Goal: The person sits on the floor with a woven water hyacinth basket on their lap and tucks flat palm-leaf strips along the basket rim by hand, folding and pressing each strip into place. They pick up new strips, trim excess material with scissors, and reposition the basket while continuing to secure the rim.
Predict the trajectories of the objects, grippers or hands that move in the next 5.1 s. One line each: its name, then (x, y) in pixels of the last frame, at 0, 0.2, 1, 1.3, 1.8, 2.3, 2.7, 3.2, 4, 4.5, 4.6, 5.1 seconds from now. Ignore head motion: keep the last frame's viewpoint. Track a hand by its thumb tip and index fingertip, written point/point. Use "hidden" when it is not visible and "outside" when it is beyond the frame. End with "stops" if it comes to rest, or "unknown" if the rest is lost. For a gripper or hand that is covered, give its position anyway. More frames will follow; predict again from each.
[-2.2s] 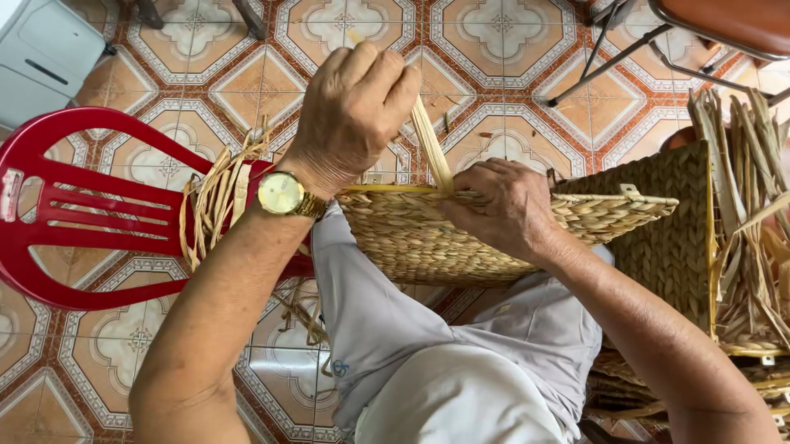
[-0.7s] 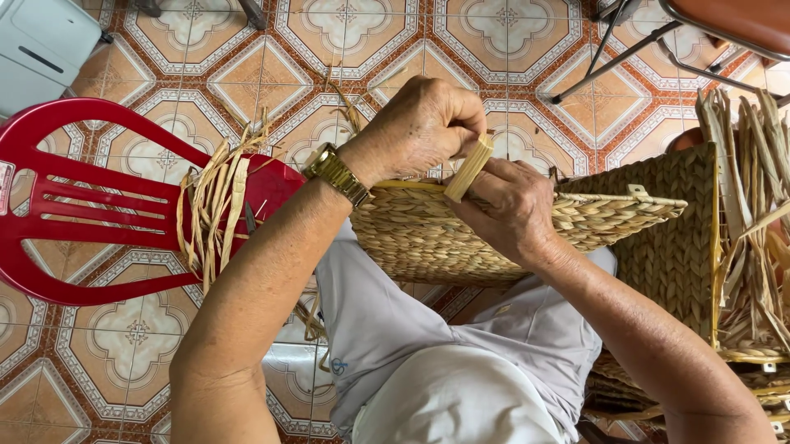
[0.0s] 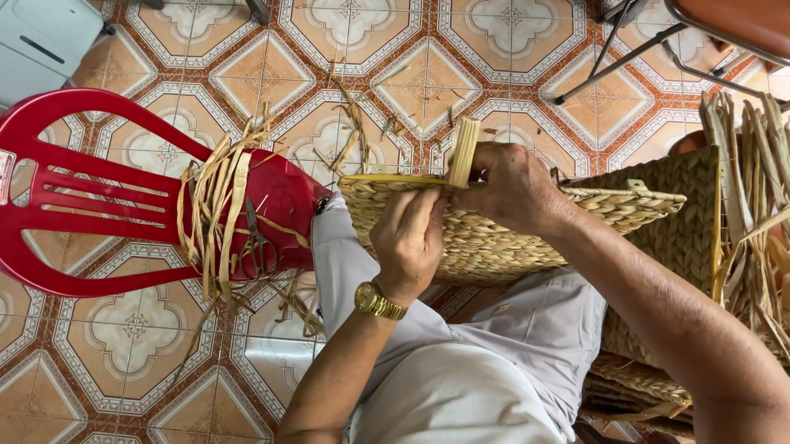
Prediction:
woven water hyacinth basket panel: (481, 234) (482, 232) (482, 233) (481, 234) (482, 236) (484, 236) (485, 238) (488, 240) (489, 243) (482, 244) (484, 247) (503, 254)
flat pale leaf strip: (464, 150) (465, 150) (458, 145) (456, 149) (455, 178) (445, 167) (453, 155) (440, 231) (440, 225) (429, 251) (435, 250) (467, 258)
left hand: (440, 200)/(436, 186) (444, 198)/(439, 186) (454, 134)/(449, 146) (440, 140)/(440, 111) (442, 199)/(439, 191) (435, 199)/(434, 200) (443, 194)/(443, 193) (414, 293)/(413, 293) (424, 249)/(421, 251) (387, 311)/(390, 331) (390, 305)/(394, 330) (466, 193)/(492, 177)
right hand: (452, 202)/(452, 179) (453, 202)/(453, 178) (455, 202)/(459, 172) (458, 203)/(459, 183) (452, 207)/(448, 184) (456, 197)/(455, 185) (460, 197)/(460, 194) (465, 194)/(475, 190) (471, 205)/(475, 198) (474, 203)/(475, 188) (472, 213)/(472, 191) (479, 204)/(481, 191)

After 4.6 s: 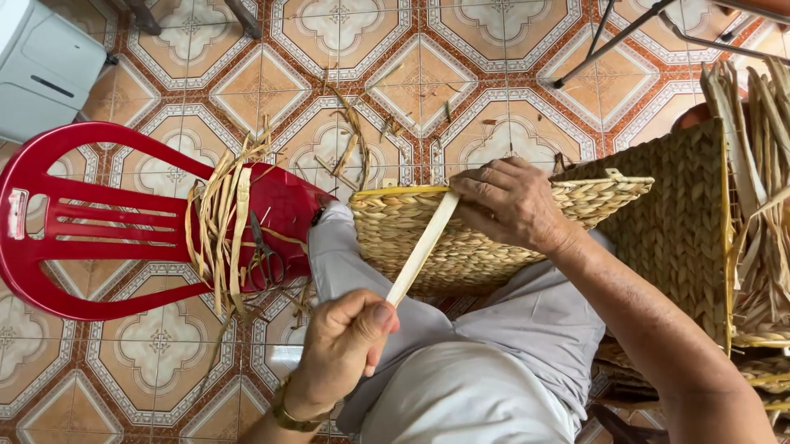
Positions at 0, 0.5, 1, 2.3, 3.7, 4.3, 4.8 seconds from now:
woven water hyacinth basket panel: (474, 241) (493, 245) (482, 243) (477, 239) (487, 238) (482, 238) (482, 248)
flat pale leaf strip: (422, 249) (458, 253) (422, 101) (451, 150) (465, 152) (418, 224) (428, 178)
left hand: (381, 309)/(389, 332) (444, 189)/(463, 171) (438, 113)/(446, 94) (442, 137)/(447, 137) (423, 197)/(443, 185) (391, 278)/(386, 271) (447, 204)/(442, 206)
right hand: (458, 207)/(456, 185) (464, 198)/(465, 184) (453, 195)/(462, 189) (445, 192)/(462, 190) (464, 169)/(460, 184) (470, 195)/(463, 184) (458, 213)/(447, 194)

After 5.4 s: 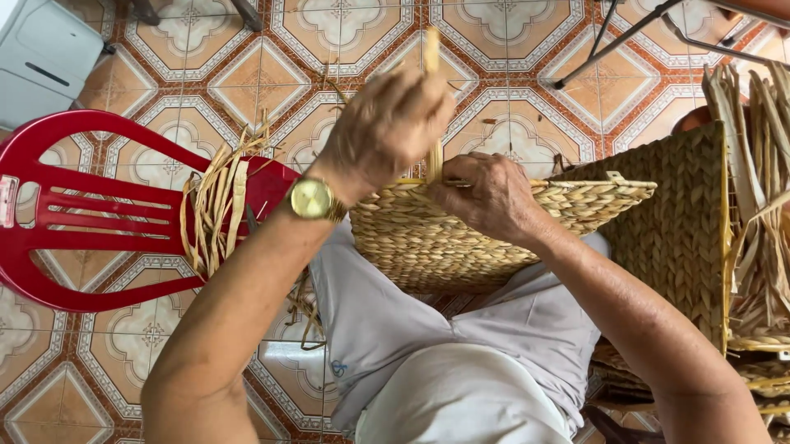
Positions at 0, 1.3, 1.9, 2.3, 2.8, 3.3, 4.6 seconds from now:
flat pale leaf strip: (432, 105) (434, 156) (442, 148) (424, 204) (421, 200) (432, 235) (430, 158)
left hand: (442, 109)/(445, 97) (426, 144)/(428, 141) (401, 187)/(414, 173) (422, 253)/(419, 252) (426, 242)/(426, 230) (452, 258)/(450, 245) (420, 156)/(418, 155)
right hand: (431, 194)/(441, 184) (424, 184)/(443, 181) (441, 159)/(453, 185) (439, 160)/(461, 186) (444, 187)/(442, 174) (433, 207)/(421, 182) (419, 194)/(429, 175)

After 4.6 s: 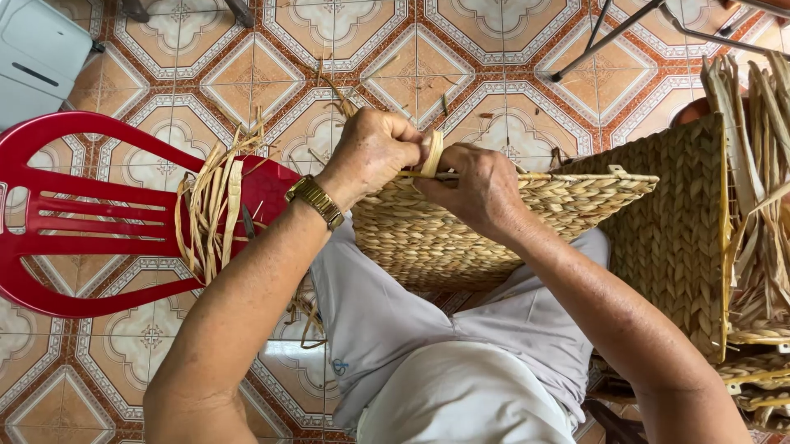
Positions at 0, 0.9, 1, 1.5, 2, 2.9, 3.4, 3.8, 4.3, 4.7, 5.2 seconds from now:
flat pale leaf strip: (432, 152) (421, 147) (422, 147) (421, 148) (399, 218) (418, 149) (416, 159) (413, 119) (415, 166) stops
left hand: (421, 149)/(419, 148) (402, 197)/(408, 147) (402, 197)/(411, 156) (406, 186)/(413, 178) (386, 265)/(380, 261) (372, 160)/(344, 102) (405, 132)/(411, 134) (415, 160)/(424, 141) (411, 142)/(418, 135) (399, 148)/(406, 148) (402, 182)/(404, 179)
right hand: (421, 188)/(431, 168) (423, 173)/(428, 170) (424, 174)/(428, 170) (427, 171)/(431, 175) (425, 173)/(439, 177) (419, 193)/(420, 187) (406, 200)/(415, 185) (412, 190)/(426, 189) (405, 195)/(417, 183) (406, 197)/(412, 183) (407, 184)/(411, 146)

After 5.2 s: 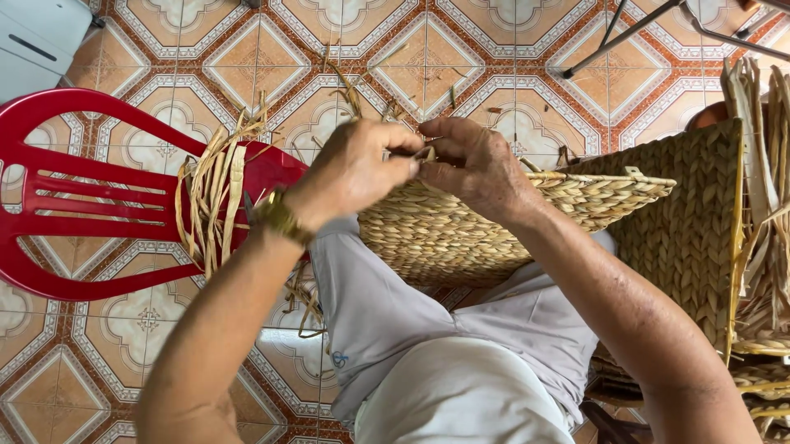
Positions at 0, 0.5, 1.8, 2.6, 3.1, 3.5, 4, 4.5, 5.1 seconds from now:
woven water hyacinth basket panel: (484, 231) (484, 230) (465, 211) (474, 207) (479, 203) (469, 199) (478, 204) (493, 213) (484, 224)
flat pale leaf strip: (423, 152) (399, 182) (385, 210) (410, 190) (420, 183) (399, 173) (386, 210) stops
long flat pale leaf strip: hidden hidden hidden hidden hidden (182, 202) (282, 215) (374, 206) (348, 215)
left hand: (413, 169)/(415, 166) (398, 189)/(375, 186) (253, 280)/(254, 282) (207, 244)/(209, 244) (208, 214)/(212, 211) (184, 217)/(191, 216) (253, 241)/(271, 244) (337, 235)/(343, 234) (234, 287)/(233, 283)
right hand: (418, 172)/(424, 132) (424, 160)/(414, 150) (402, 169)/(408, 152) (428, 160)/(438, 148) (440, 149)/(448, 143) (423, 142)/(437, 128) (419, 148)/(424, 131) (426, 169)/(425, 169) (419, 158)/(429, 161)

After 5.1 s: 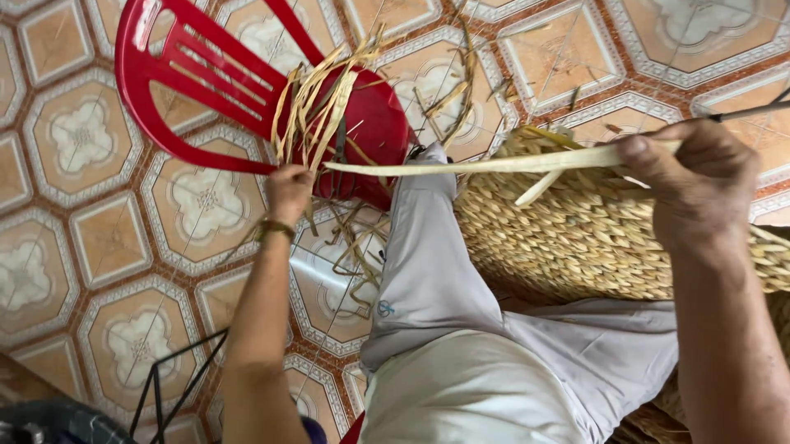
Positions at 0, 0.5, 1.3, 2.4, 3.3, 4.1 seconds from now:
long flat pale leaf strip: (506, 164) (633, 283) (664, 250) (616, 234) (609, 179) (586, 179)
dark metal scissors: (338, 154) (338, 144) (702, 68) (612, 195) (501, 181) (356, 167)
left hand: (310, 174)/(310, 170) (332, 163)/(329, 166) (662, 139)/(655, 128) (577, 235)/(597, 162) (508, 231)/(512, 165) (372, 194)/(356, 164)
right hand: (628, 146)/(631, 153) (654, 151)/(644, 119) (650, 152)/(641, 157) (653, 145)/(634, 150) (724, 102)/(703, 118) (724, 89)/(698, 109)

